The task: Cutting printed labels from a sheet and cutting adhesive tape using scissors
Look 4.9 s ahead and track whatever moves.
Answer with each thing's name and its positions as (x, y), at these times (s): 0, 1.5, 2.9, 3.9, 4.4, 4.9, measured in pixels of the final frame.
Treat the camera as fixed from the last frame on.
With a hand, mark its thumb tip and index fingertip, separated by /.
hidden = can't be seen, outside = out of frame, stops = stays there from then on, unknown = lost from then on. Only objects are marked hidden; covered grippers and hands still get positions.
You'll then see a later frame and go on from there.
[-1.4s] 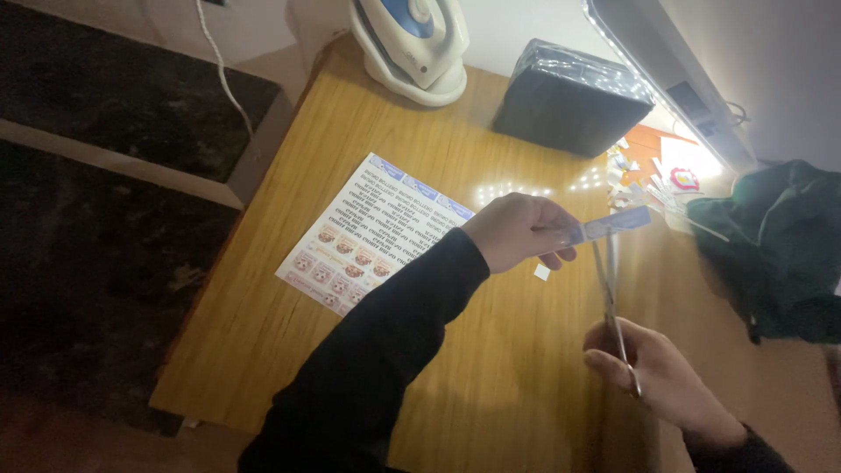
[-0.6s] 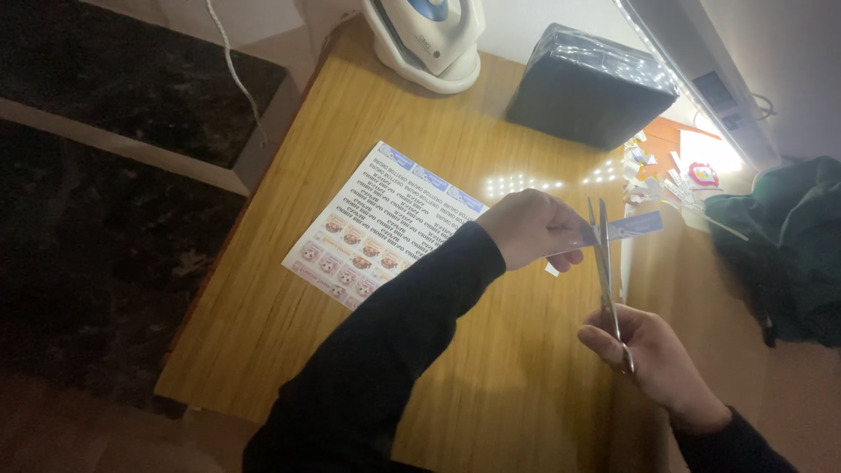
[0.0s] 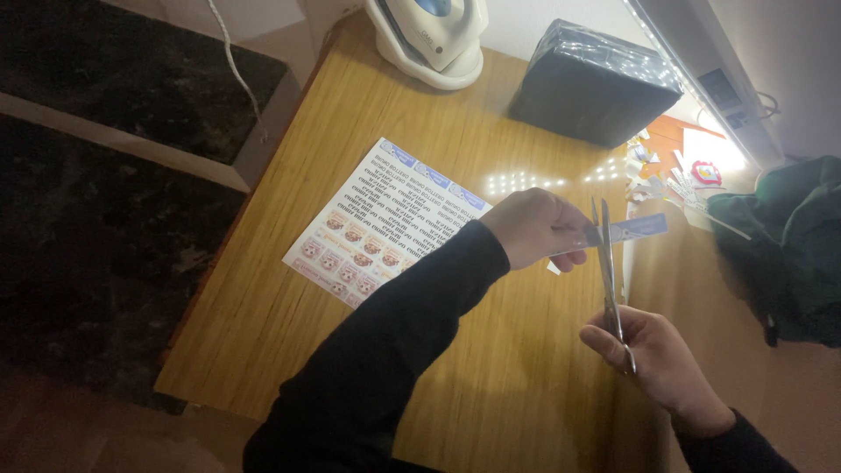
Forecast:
metal scissors: (612, 302) (598, 290) (589, 291) (679, 211) (592, 290) (585, 277)
blue label strip: (589, 235) (559, 226) (562, 230) (562, 230) (562, 216) (563, 221)
small blue label: (640, 227) (571, 249) stops
small blue label: hidden hidden hidden (610, 223) (612, 205) (609, 211)
left hand: (580, 241)/(591, 249) (556, 230)/(563, 222) (563, 236)/(570, 227) (564, 234)/(567, 239) (557, 223)/(566, 225) (558, 225)/(569, 230)
right hand: (582, 332)/(599, 351) (572, 315)/(580, 325) (567, 306)/(578, 324) (628, 237)/(631, 251) (565, 329)/(583, 337) (557, 310)/(577, 328)

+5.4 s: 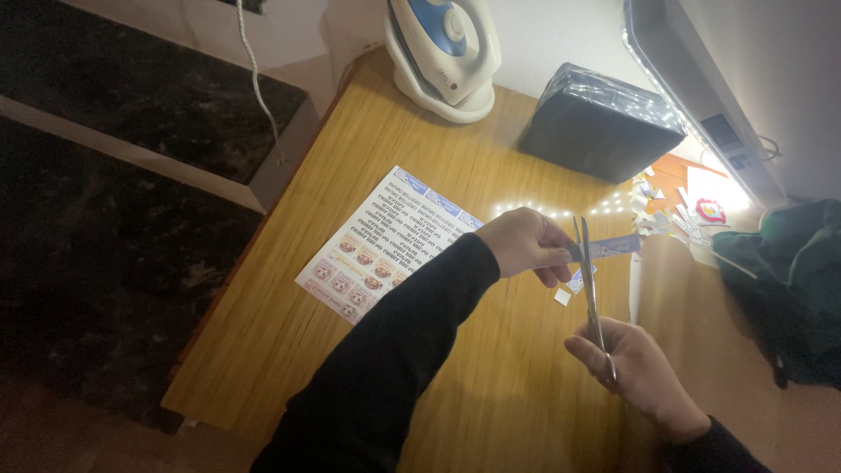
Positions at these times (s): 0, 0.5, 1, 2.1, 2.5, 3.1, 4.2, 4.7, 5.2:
metal scissors: (593, 310) (592, 311) (595, 314) (616, 301) (650, 275) (708, 242) (609, 292) stops
blue label strip: (570, 254) (570, 255) (573, 256) (578, 259) (599, 247) (614, 256) (581, 230) stops
small blue label: (614, 246) (613, 248) (575, 283) stops
left hand: (569, 259)/(577, 264) (569, 260)/(578, 264) (571, 261)/(577, 265) (588, 263)/(582, 269) (613, 233)/(602, 236) (621, 268)/(620, 256) (609, 226)/(596, 240) stops
right hand: (566, 340)/(588, 361) (567, 340)/(591, 364) (566, 347)/(588, 364) (584, 324)/(595, 347) (601, 290)/(595, 279) (635, 267)/(650, 304) (569, 323)/(579, 340) stops

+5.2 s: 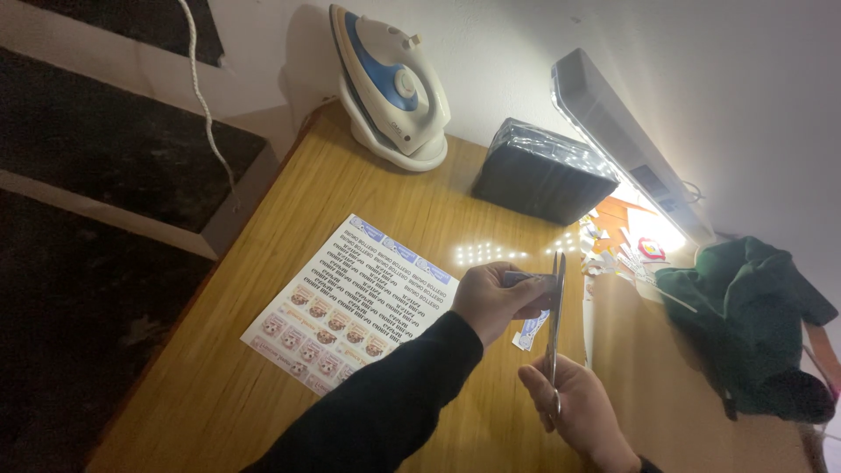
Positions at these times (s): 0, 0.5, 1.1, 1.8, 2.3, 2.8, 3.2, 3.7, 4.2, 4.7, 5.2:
metal scissors: (553, 342) (604, 329) (733, 425) outside outside outside (813, 471) hidden hidden hidden hidden
blue label strip: (528, 280) (523, 280) (520, 283) (529, 293) (510, 285) (495, 282) (498, 286) (491, 282) (487, 276) (486, 277) (493, 278)
small blue label: hidden hidden hidden hidden hidden (528, 328) (534, 325) (537, 335) (543, 338) stops
small blue label: (531, 330) (531, 330) (531, 330) (531, 330) (531, 330) (531, 330) (540, 314) (544, 320) stops
small white paper scrap: (518, 339) (518, 339) (518, 339) (518, 339) (518, 339) (518, 339) (518, 339) (517, 338) (521, 287) hidden hidden
left hand: (556, 279)/(540, 290) (542, 282)/(532, 287) (536, 290)/(528, 284) (544, 299)/(537, 301) (524, 289)/(515, 290) (504, 285)/(500, 286) (505, 287)/(502, 288) (502, 280)/(498, 283) (499, 276)/(495, 279) (498, 275)/(494, 281) (501, 279)/(500, 285)
right hand: (521, 370)/(536, 391) (575, 377)/(583, 383) outside/(720, 472) outside unknown

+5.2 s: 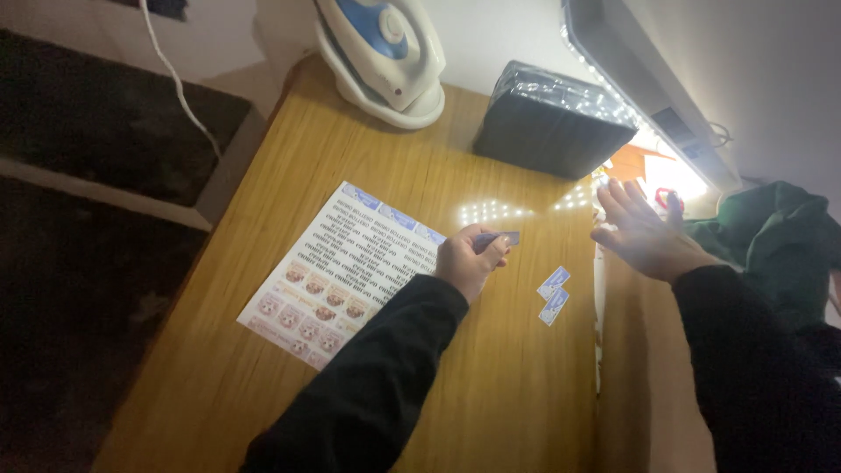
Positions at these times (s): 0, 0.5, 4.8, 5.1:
blue label strip: (497, 240) (524, 255) (539, 261) (539, 261)
small blue label: (553, 307) (553, 307) (529, 328) (528, 323)
left hand: (505, 241)/(504, 247) (541, 264)/(535, 258) unknown
right hand: (596, 230)/(599, 194) (543, 252)/(542, 242) (540, 376)/(527, 332) (450, 287)/(470, 249)

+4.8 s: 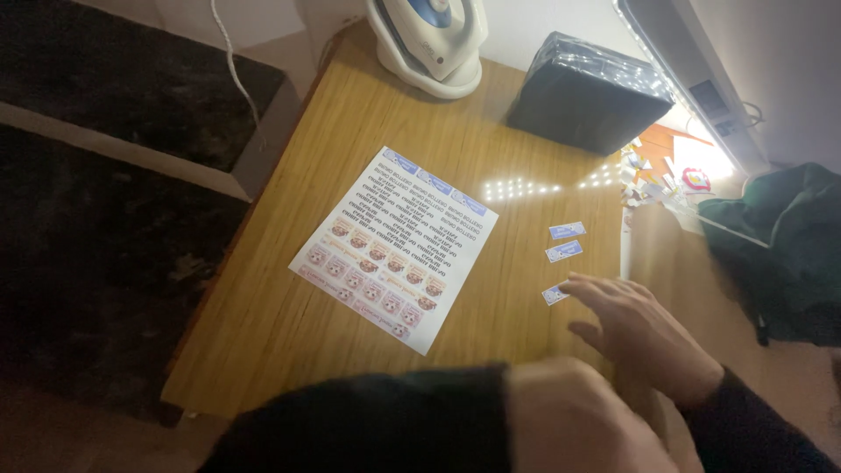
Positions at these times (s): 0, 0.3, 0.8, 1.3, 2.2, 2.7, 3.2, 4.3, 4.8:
printed label sheet: (396, 247) (396, 247) (388, 242) (390, 243) (733, 159) outside outside stops
right hand: (571, 331)/(561, 290) (486, 247)/(506, 212) (470, 231)/(483, 201) (464, 219)/(479, 200) (801, 256)/(813, 244) outside outside outside unknown

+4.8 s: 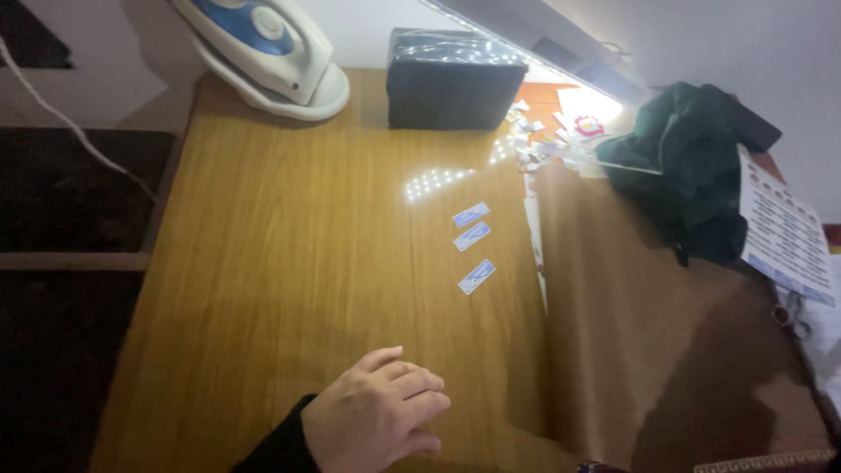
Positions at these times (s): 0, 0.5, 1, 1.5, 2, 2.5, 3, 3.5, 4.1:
white and blue tape roll: (793, 347) (655, 323) (483, 358) (382, 336) (377, 332) (369, 343) (362, 331) (405, 361) (410, 361)
left hand: (434, 445)/(440, 407) (458, 356)/(482, 323) (470, 366)/(497, 345) (391, 346)/(413, 321) (384, 345)/(402, 319) (381, 374)/(405, 336) (466, 337)/(461, 306) (453, 325)/(465, 310) (453, 323)/(482, 318)

